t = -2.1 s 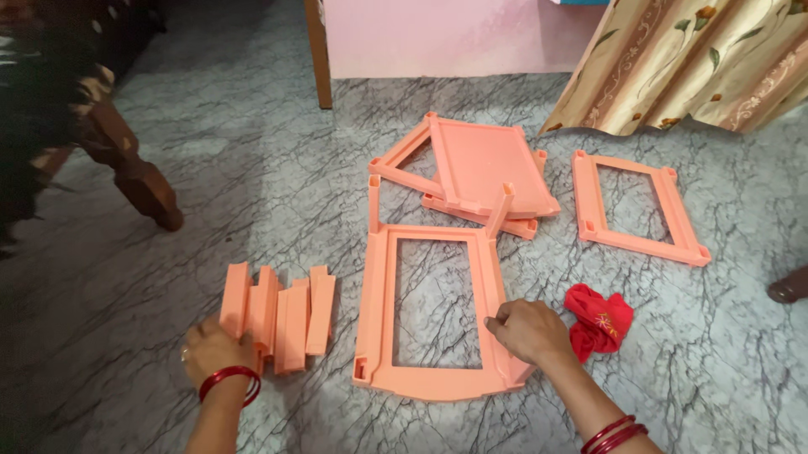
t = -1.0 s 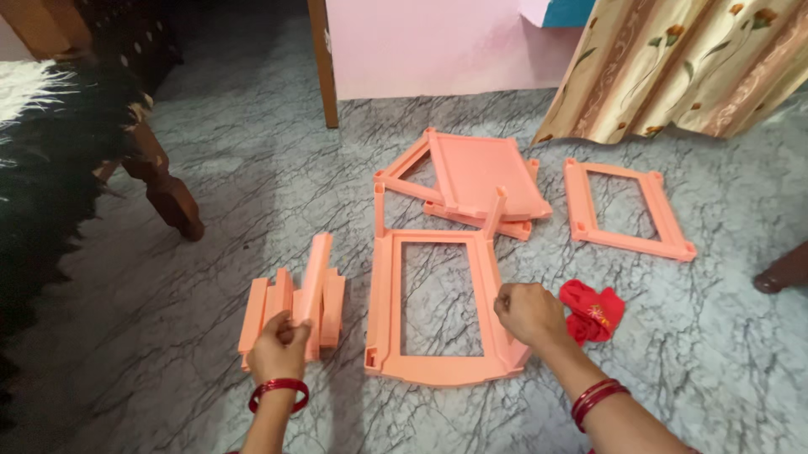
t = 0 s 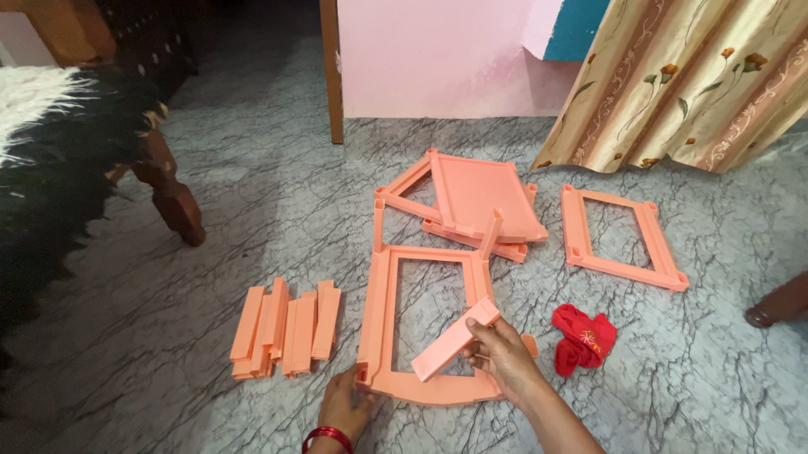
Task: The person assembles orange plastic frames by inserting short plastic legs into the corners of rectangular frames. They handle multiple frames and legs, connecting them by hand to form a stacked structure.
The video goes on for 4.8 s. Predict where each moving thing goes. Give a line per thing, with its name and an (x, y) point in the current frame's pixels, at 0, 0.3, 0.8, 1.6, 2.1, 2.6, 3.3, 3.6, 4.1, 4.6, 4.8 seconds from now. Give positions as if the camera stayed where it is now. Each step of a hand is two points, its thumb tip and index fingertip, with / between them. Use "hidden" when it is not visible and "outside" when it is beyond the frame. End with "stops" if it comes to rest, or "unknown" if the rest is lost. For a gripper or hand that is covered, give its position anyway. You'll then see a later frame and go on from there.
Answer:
short orange plastic leg: (454, 340) (463, 340) (464, 385) (413, 368) (398, 377) (425, 383) (406, 368) (401, 367) (400, 369) stops
orange plastic frame with legs: (432, 320) (441, 319) (452, 320) stops
left hand: (369, 395)/(359, 359) (387, 407)/(371, 369) (401, 416)/(385, 376) (399, 407)/(392, 368) (406, 401)/(395, 375) (403, 401)/(391, 372) (396, 400)/(391, 373) (403, 401)/(391, 374) stops
right hand: (472, 323)/(466, 320) (476, 338)/(474, 326) (457, 394)/(448, 357) (421, 368)/(417, 350) (406, 357)/(411, 358) (432, 365)/(453, 375) (422, 378)/(414, 363) (415, 376)/(406, 362) (410, 377)/(403, 369) (395, 373)/(404, 365) (397, 357)/(402, 355)

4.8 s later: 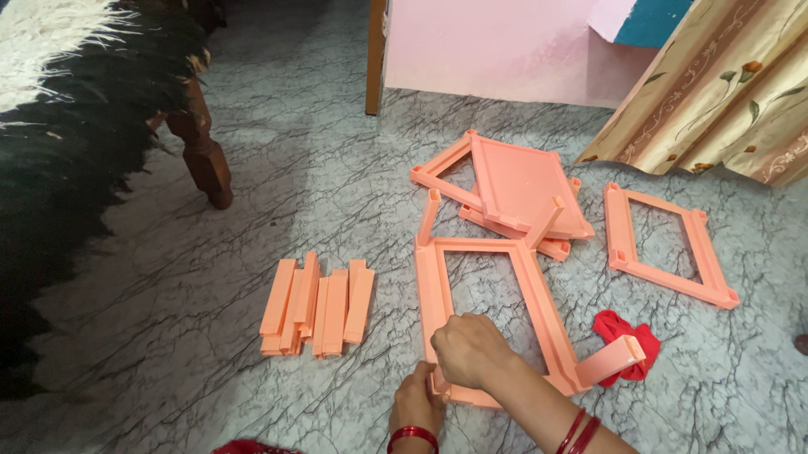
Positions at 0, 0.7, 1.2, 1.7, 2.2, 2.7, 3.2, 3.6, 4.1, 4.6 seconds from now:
left hand: (444, 398)/(431, 369) (445, 400)/(431, 371) (449, 400)/(433, 370) (451, 401)/(435, 375) (450, 398)/(433, 377) (440, 389)/(429, 374) (458, 307)/(453, 296) (485, 324)/(461, 316) (483, 330)/(457, 320) (482, 324)/(455, 312)
right hand: (447, 357)/(451, 354) (449, 354)/(453, 350) (451, 352)/(444, 343) (431, 360)/(428, 342) (430, 344)/(424, 340) (416, 343)/(409, 340) (592, 299)/(589, 291) (580, 312)/(580, 312) stops

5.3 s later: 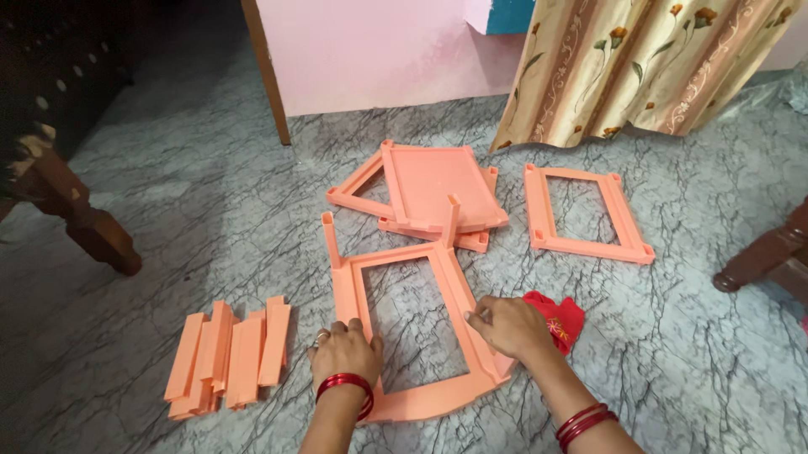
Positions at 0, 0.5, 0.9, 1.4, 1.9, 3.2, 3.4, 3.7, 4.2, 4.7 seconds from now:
left hand: (377, 339)/(354, 335) (340, 359)/(333, 356) (334, 378)/(313, 370) (316, 281)/(286, 241) (314, 280)/(290, 232) (318, 289)/(292, 233) (344, 302)/(315, 252) (406, 336)/(388, 298) (425, 356)/(413, 343) (417, 376)/(409, 382)
right hand: (470, 318)/(483, 318) (465, 352)/(465, 338) (438, 353)/(443, 338) (447, 255)/(435, 216) (443, 265)/(430, 213) (443, 273)/(430, 220) (470, 273)/(455, 226) (510, 296)/(508, 253) (573, 285)/(573, 249) (570, 270)/(575, 234)

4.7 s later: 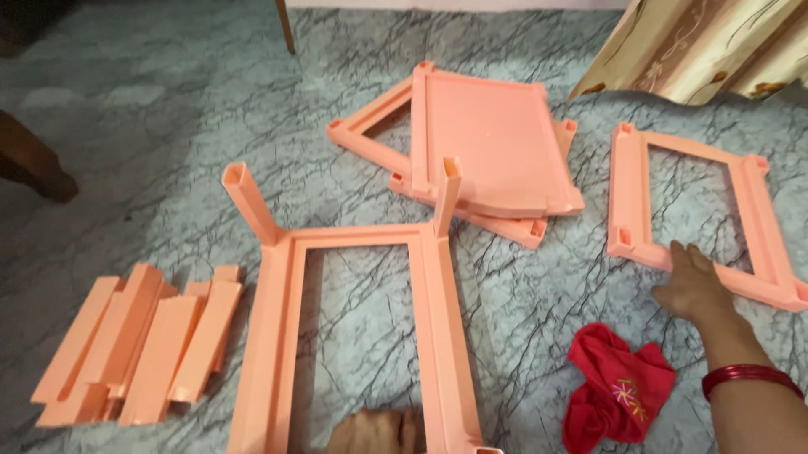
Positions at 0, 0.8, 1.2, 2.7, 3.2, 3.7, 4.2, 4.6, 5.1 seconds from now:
orange rectangular plastic frame: (698, 214) (741, 280) outside hidden outside (236, 324) (333, 366) (331, 320) (352, 293)
left hand: (405, 416)/(391, 423) (429, 413)/(413, 432) outside/(402, 451) unknown
right hand: (656, 291)/(677, 242) (700, 349)/(705, 322) (784, 392)/(798, 329) unknown

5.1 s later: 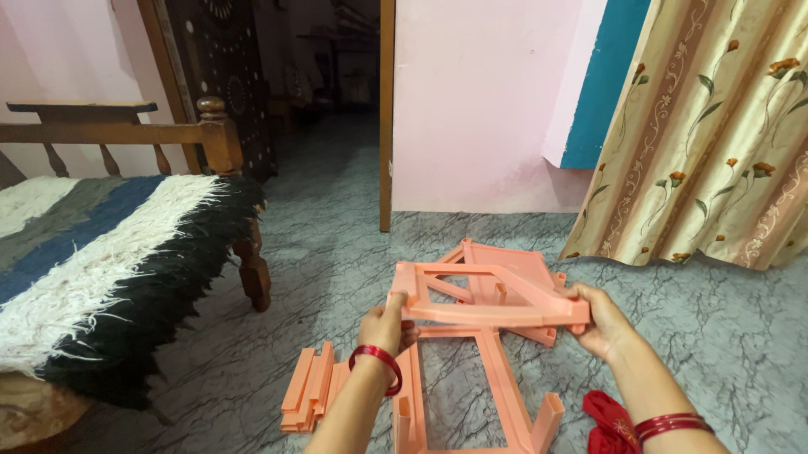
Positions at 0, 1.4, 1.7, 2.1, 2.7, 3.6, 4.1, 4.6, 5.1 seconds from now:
orange rectangular plastic frame: (484, 295) (476, 305) (467, 317) (469, 320) (473, 332) stops
left hand: (401, 291)/(402, 312) (424, 301)/(412, 312) (395, 332)/(398, 348) (388, 346)/(395, 365) (404, 374)/(399, 384) (399, 380)/(401, 383) (405, 385)/(398, 376) (424, 356)/(394, 338) (427, 357)/(394, 344)
right hand: (568, 289)/(555, 290) (544, 328)/(539, 330) (531, 326)/(527, 329) (528, 328)/(529, 331) (538, 351)/(546, 340) (536, 354)/(544, 343) (546, 350)/(547, 344) (538, 341)/(540, 347) (536, 342)/(537, 350)

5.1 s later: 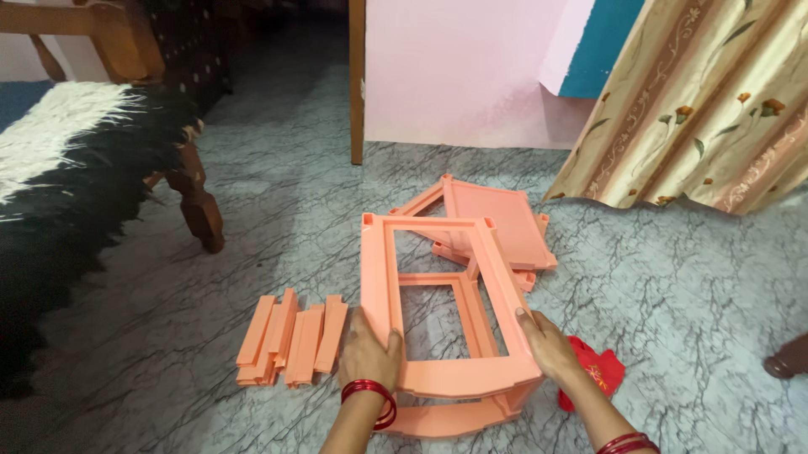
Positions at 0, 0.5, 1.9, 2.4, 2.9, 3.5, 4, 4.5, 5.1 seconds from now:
short orange plastic leg: hidden hidden (371, 327) (378, 326) (376, 327) (419, 294) (447, 364) hidden hidden
orange plastic frame with legs: (438, 346) (439, 351) (469, 394) (475, 391) (474, 390) (401, 376) (355, 355) (399, 353) (467, 383)
orange rectangular plastic frame: (443, 299) (439, 306) (509, 316) (514, 314) (511, 313) (490, 312) (466, 311) (508, 317) (525, 281)
left hand: (393, 333)/(354, 315) (394, 336)/(361, 338) (384, 355)/(360, 334) (392, 354)/(361, 337) (387, 352)/(359, 338) (406, 320)/(395, 310) (457, 354)/(442, 347) (487, 325)/(479, 294) (404, 277)/(392, 263)
right hand: (521, 312)/(519, 318) (528, 311)/(540, 305) (455, 332)/(416, 264) (427, 310)/(379, 265) (428, 308)/(380, 273) (450, 279)/(423, 198) (516, 355)/(485, 257) (528, 311)/(517, 254) (550, 302)/(533, 240)

